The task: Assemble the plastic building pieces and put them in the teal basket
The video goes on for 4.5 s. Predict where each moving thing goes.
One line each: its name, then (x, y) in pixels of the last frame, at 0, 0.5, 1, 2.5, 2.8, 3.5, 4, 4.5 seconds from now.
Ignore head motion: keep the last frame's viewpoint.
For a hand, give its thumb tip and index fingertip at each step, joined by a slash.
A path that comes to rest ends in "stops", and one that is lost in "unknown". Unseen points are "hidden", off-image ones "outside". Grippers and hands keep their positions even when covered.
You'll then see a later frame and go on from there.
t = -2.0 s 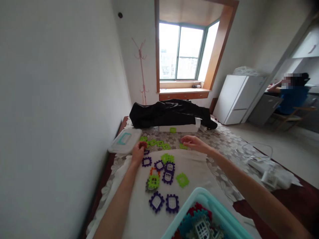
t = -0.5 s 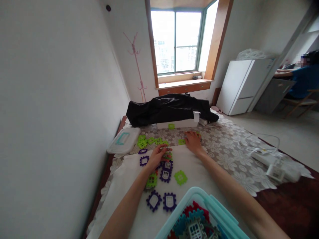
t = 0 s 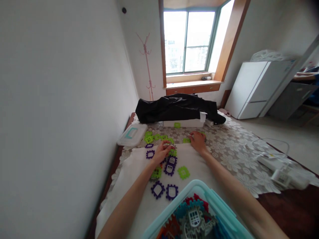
left hand: (173, 146)/(170, 145) (170, 150)/(165, 149) (172, 154)/(169, 150) (176, 160)/(175, 152) (176, 161)/(177, 155) (176, 157)/(171, 153) (172, 159)/(171, 150) (174, 157)/(170, 147)
right hand: (190, 136)/(190, 136) (178, 153)/(178, 155) (176, 156)/(177, 159) (182, 153)/(178, 150) (182, 152)/(179, 149) (181, 154)/(180, 152) (177, 159)/(175, 159) (178, 157)/(177, 155)

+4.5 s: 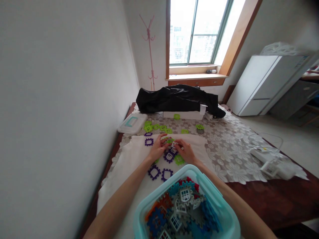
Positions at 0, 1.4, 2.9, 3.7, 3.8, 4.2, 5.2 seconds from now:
left hand: (171, 145)/(167, 136) (170, 141)/(170, 138) (172, 146)/(173, 139) (172, 146)/(173, 140) (172, 145)/(173, 139) (171, 142)/(171, 138) (172, 144)/(173, 143)

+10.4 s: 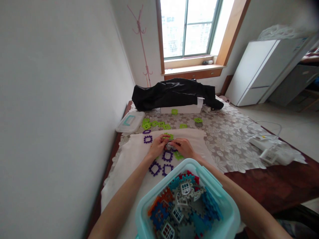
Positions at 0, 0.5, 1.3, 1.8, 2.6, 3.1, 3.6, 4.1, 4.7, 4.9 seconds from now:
purple square frame: hidden hidden (175, 147) (175, 147) (175, 147) (175, 147) (176, 145) (178, 144) (180, 141) (180, 141)
grey tile with white window: hidden (170, 144) (170, 144) (170, 143) (187, 165) (192, 179) stops
grey tile with white window: hidden hidden hidden hidden hidden hidden hidden (150, 157) (155, 155) (157, 154)
grey square frame: hidden hidden hidden hidden (168, 147) (168, 147) (168, 147) (167, 147) (170, 143) (175, 142)
left hand: (170, 138)/(170, 137) (169, 137)/(170, 137) (169, 137)/(170, 137) (170, 138)/(171, 139) (167, 135)/(168, 137) (157, 131)/(161, 134) (147, 129)/(152, 132) (147, 126)/(149, 133) (157, 150)/(147, 146) (156, 157)/(150, 149)
right hand: (170, 143)/(169, 145) (172, 141)/(171, 143) (173, 141)/(172, 142) (172, 141)/(173, 139) (187, 146)/(183, 154) (174, 143)/(173, 141) (173, 148)/(170, 143) (169, 152)/(168, 144) (171, 146)/(171, 141) (179, 142)/(171, 144)

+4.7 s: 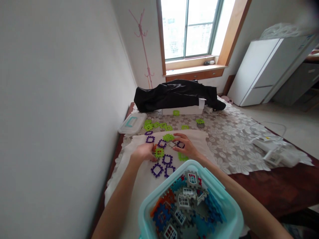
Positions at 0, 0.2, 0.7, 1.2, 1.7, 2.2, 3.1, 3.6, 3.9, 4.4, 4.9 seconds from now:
purple square frame: (157, 170) (157, 170) (157, 170) (157, 170) (157, 170) (157, 170) (157, 170) (160, 171) (160, 161) (161, 146) (163, 147)
purple square frame: (170, 171) (170, 171) (170, 171) (170, 171) (170, 170) (172, 164) hidden hidden hidden hidden hidden
green window tile: (159, 153) (159, 152) (166, 159) (166, 159) (168, 158) (170, 153) (173, 145) (174, 142) (174, 142) hidden hidden
grey tile with white window: (158, 156) (160, 155) (165, 152) (183, 198) stops
left hand: (159, 151)/(150, 147) (158, 158)/(152, 151) (165, 155)/(162, 154) (168, 156)/(164, 150) (165, 176)/(165, 157) (165, 163)/(166, 147) (149, 135)/(150, 131) (150, 140)/(151, 132) (150, 139)/(152, 135) (153, 142)/(154, 137) (156, 143)/(157, 137)
right hand: (173, 148)/(173, 142) (181, 143)/(173, 145) (188, 136)/(178, 154) (191, 130)/(186, 138) (171, 168)/(167, 154) (170, 162)/(163, 149) (169, 156)/(162, 148) (163, 176)/(157, 167) unknown

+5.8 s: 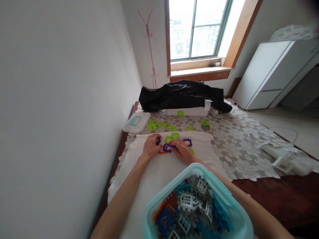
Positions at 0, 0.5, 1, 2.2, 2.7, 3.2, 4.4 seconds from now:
left hand: (158, 145)/(162, 138) (159, 142)/(160, 135) (162, 140)/(161, 135) (182, 155)/(181, 146) (180, 158)/(177, 143) (180, 159)/(180, 147) (169, 152)/(176, 147)
right hand: (172, 147)/(165, 146) (167, 156)/(162, 150) (170, 154)/(166, 150) (190, 145)/(182, 139) (187, 146)/(182, 142) (187, 143)/(185, 137) (179, 147)/(180, 143)

